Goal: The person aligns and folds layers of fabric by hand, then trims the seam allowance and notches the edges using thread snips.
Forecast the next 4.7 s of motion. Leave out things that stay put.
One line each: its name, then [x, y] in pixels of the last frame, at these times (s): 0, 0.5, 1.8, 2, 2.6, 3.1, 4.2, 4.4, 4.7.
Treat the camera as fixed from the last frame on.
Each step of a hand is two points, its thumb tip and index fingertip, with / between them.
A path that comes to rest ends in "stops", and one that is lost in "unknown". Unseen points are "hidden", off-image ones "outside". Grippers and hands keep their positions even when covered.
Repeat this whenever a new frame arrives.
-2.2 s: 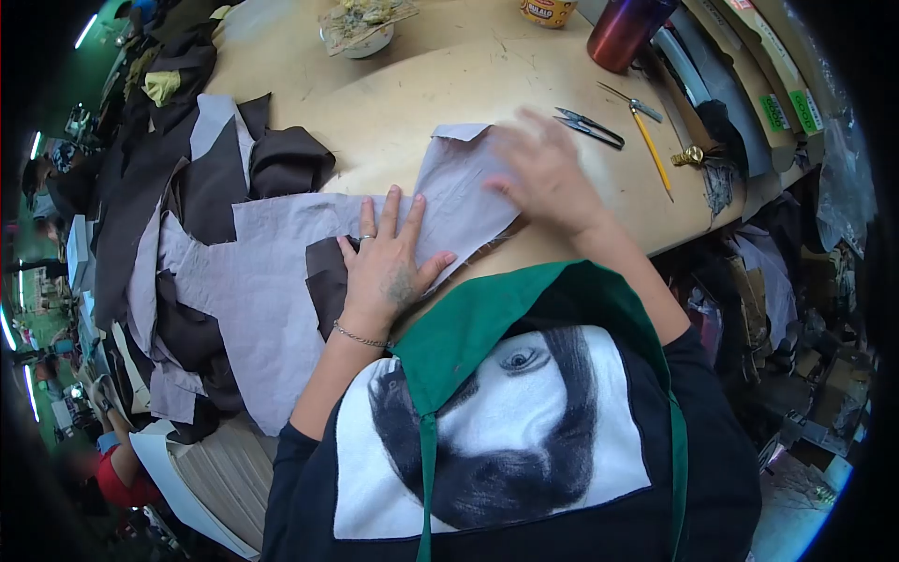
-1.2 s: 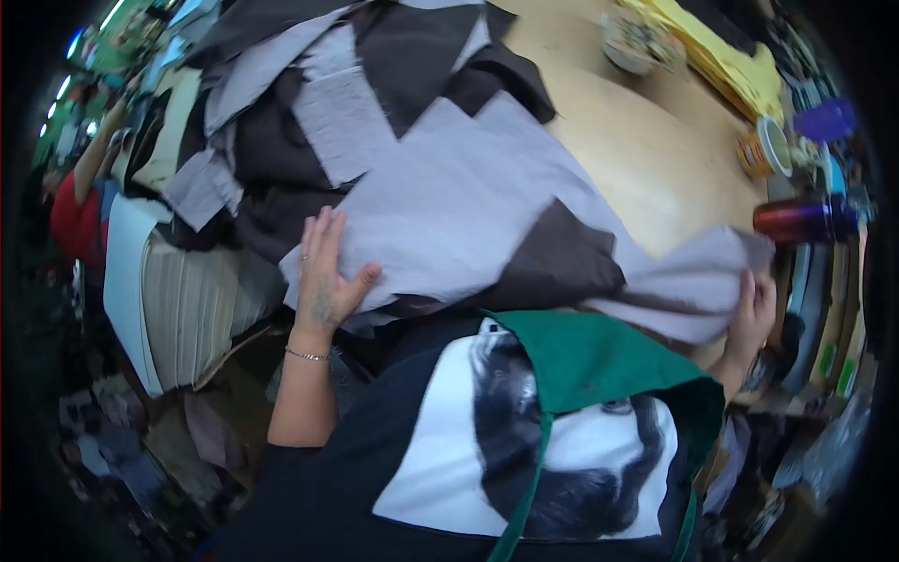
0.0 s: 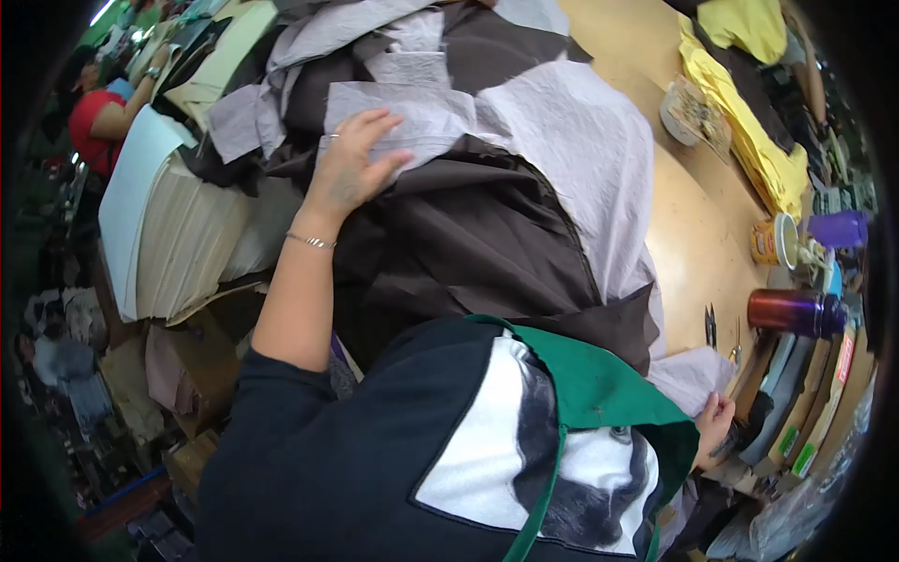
lavender and dark brown sewn fabric piece: [527, 218] [597, 266] outside hidden hidden hidden hidden hidden hidden
lavender and dark brown sewn fabric piece: [499, 45] [499, 45] [499, 45] [499, 45] [499, 45] [499, 45] [541, 78] [715, 230] [699, 342]
lavender and dark brown sewn fabric piece: [351, 49] [351, 49] [351, 49] [351, 49] [373, 92] [362, 88] [363, 55] [338, 55] [353, 36]
left hand: [394, 150]/[387, 125] [333, 35]/[334, 24] [550, 148]/[557, 120] [546, 162]/[562, 143] [417, 19]/[411, 9] [324, 12]/outside [492, 191]/[517, 103] [432, 106]/[426, 43] [465, 95]/[471, 39]
right hand: [716, 392]/[715, 402] [715, 397]/[720, 402] [531, 531]/[535, 534] [551, 503]/[554, 504] [600, 477]/[602, 474] [648, 316]/[657, 311] [631, 133]/[628, 104] [804, 335]/[821, 320] [757, 386]/[772, 373]

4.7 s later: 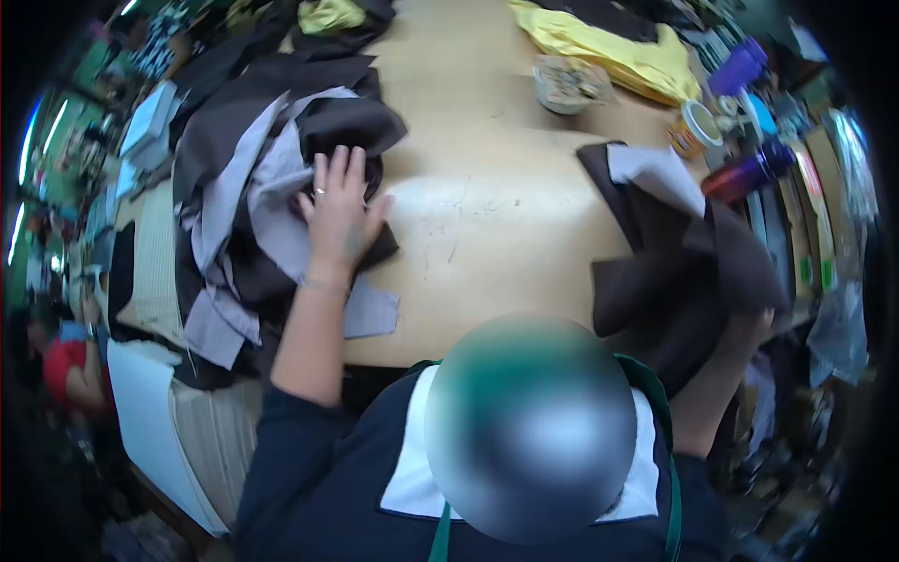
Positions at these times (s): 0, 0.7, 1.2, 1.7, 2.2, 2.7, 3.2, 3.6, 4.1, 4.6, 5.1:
lavender and dark brown sewn fabric piece: [674, 267] [527, 255] [501, 238] [507, 249] [513, 86] [357, 115] [336, 175] [382, 201] [428, 193] [489, 209] [473, 209]
lavender and dark brown sewn fabric piece: [267, 211] [381, 136] stops
left hand: [382, 200]/[357, 150] [410, 251]/[407, 238] [503, 292]/[514, 248] [422, 153]/[433, 134] outside [181, 247]/[162, 237] [115, 316]/[106, 309] [197, 356]/[189, 334] [478, 122]/[472, 90] [424, 138]/[417, 138] [353, 159]/[343, 144]
right hand: [742, 258]/[747, 240] [654, 276]/[655, 265] [579, 282]/[577, 257] [623, 313]/[641, 280] [623, 302]/[611, 275] [537, 222]/[540, 199] [569, 132]/[564, 126] [620, 226]/[625, 222] [496, 289]/[508, 295] [637, 269]/[645, 271] [625, 282]/[635, 268]

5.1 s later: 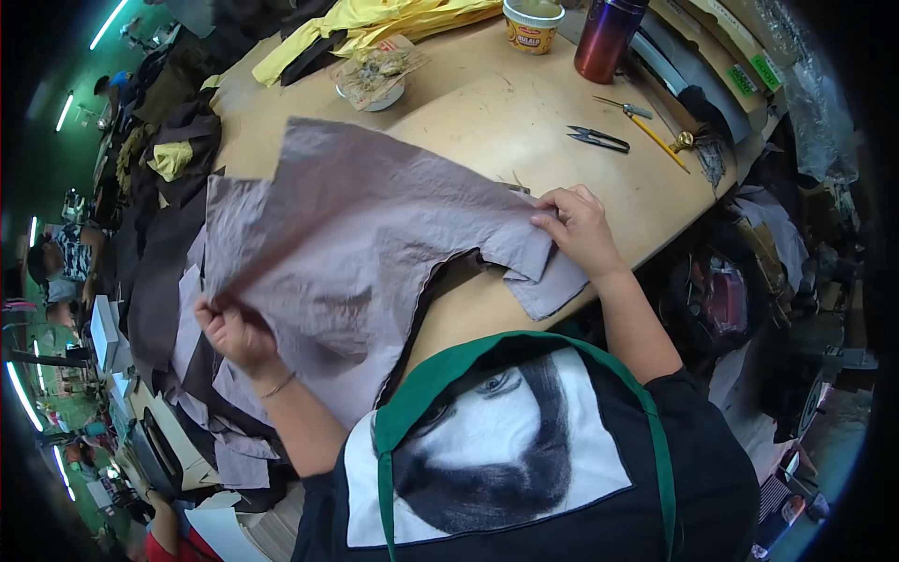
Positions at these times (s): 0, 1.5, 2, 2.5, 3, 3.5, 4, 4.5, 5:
lavender and dark brown sewn fabric piece: [358, 253] [320, 479] [348, 283] [349, 297] [336, 284] [316, 299] [293, 307] [308, 310] [311, 304]
left hand: [225, 298]/[211, 292] [204, 413]/[200, 408] [217, 259]/[204, 248] [490, 271]/[474, 264] [451, 226]/[448, 226] [454, 201]/[433, 209] [403, 209]/[391, 209] [431, 289]/[431, 275] [446, 313]/[457, 294]
right hand: [540, 226]/[541, 206] [383, 387]/[384, 373] [551, 230]/[556, 227] [623, 299]/[627, 263] [576, 252]/[582, 243] [538, 250]/[541, 225] [486, 336]/[473, 315] [453, 280]/[442, 273] [457, 259]/[452, 253]

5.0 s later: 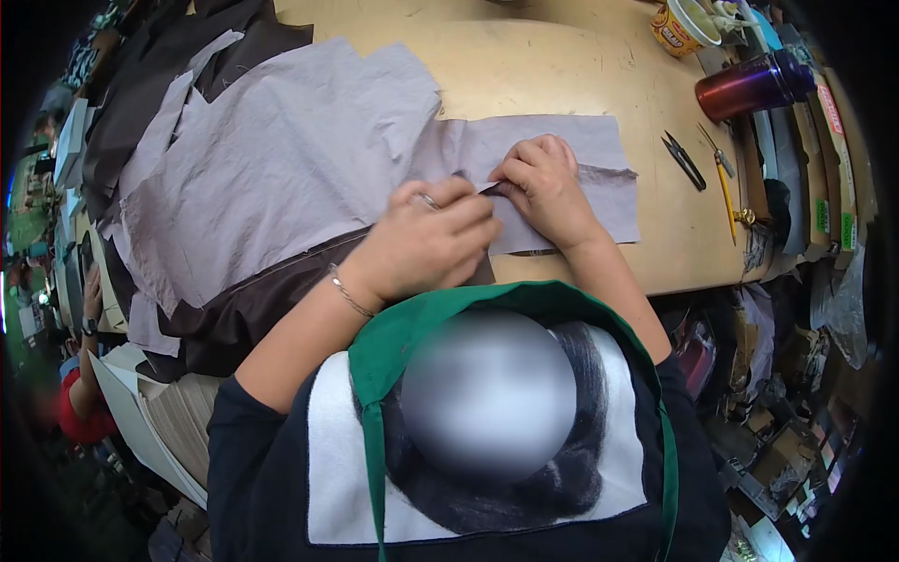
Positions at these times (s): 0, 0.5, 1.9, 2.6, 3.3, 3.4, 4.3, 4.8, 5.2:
lavender and dark brown sewn fabric piece: [309, 162] [298, 156] [301, 189] [357, 183] [385, 162] [376, 156] [381, 164] [406, 167] [434, 166]
black thread snips: [684, 160] [684, 160] [684, 160] [684, 160] [684, 160] [684, 160] [685, 158] [654, 212] [634, 213]
left hand: [468, 242]/[494, 228] [411, 239]/[408, 231] [467, 244]/[455, 172] [536, 224]/[540, 156] [590, 193]/[586, 185] [590, 192]/[584, 186] [590, 186]/[581, 180] [615, 180]/[616, 171] [612, 189]/[625, 180]
right hand: [499, 188]/[499, 180] [499, 184]/[497, 180] [596, 189]/[595, 185] [608, 193]/[613, 178] [614, 188]/[616, 182] [629, 175]/[627, 173] [691, 160]/[701, 153] [660, 219]/[653, 212] [636, 222]/[631, 215]

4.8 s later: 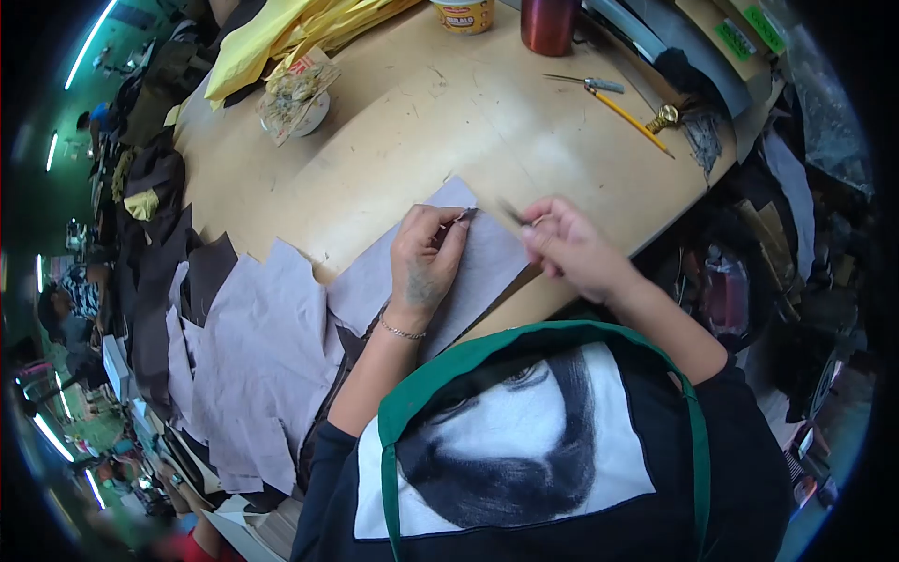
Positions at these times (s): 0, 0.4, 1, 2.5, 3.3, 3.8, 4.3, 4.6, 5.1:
black thread snips: [523, 221] [499, 240] [566, 156] [595, 146] stops
left hand: [464, 225]/[460, 215] [460, 239]/[460, 225] [475, 245]/[467, 221] [485, 267]/[447, 203] unknown
right hand: [521, 230]/[521, 222] [498, 251]/[498, 243] [560, 166]/[561, 161] [468, 227]/[459, 220] [465, 229]/[458, 221] [467, 228]/[460, 223] [469, 221]/[452, 214] [475, 217]/[457, 206] [507, 178]/[497, 169]

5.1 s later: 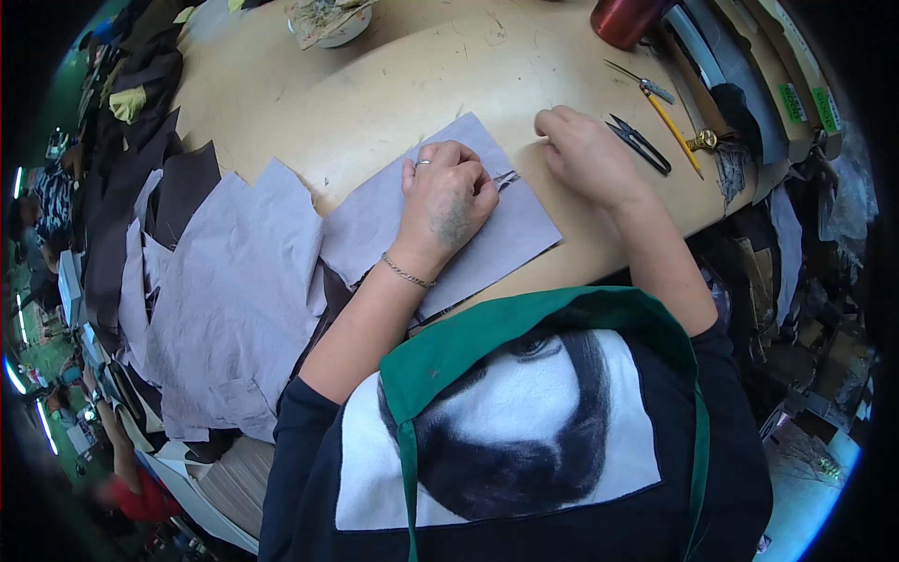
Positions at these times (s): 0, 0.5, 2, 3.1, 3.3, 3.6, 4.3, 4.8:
left hand: [486, 187]/[478, 186] [492, 188]/[479, 187] [499, 181]/[488, 174] [496, 178]/[488, 176] [496, 177]/[486, 176] [497, 177]/[485, 176] [499, 178]/[485, 177] [502, 190]/[491, 160]
right hand: [552, 147]/[545, 134] [515, 195]/[516, 182] [527, 184]/[518, 179] [525, 187]/[515, 179] [521, 186]/[517, 175] [522, 191]/[523, 180] stops

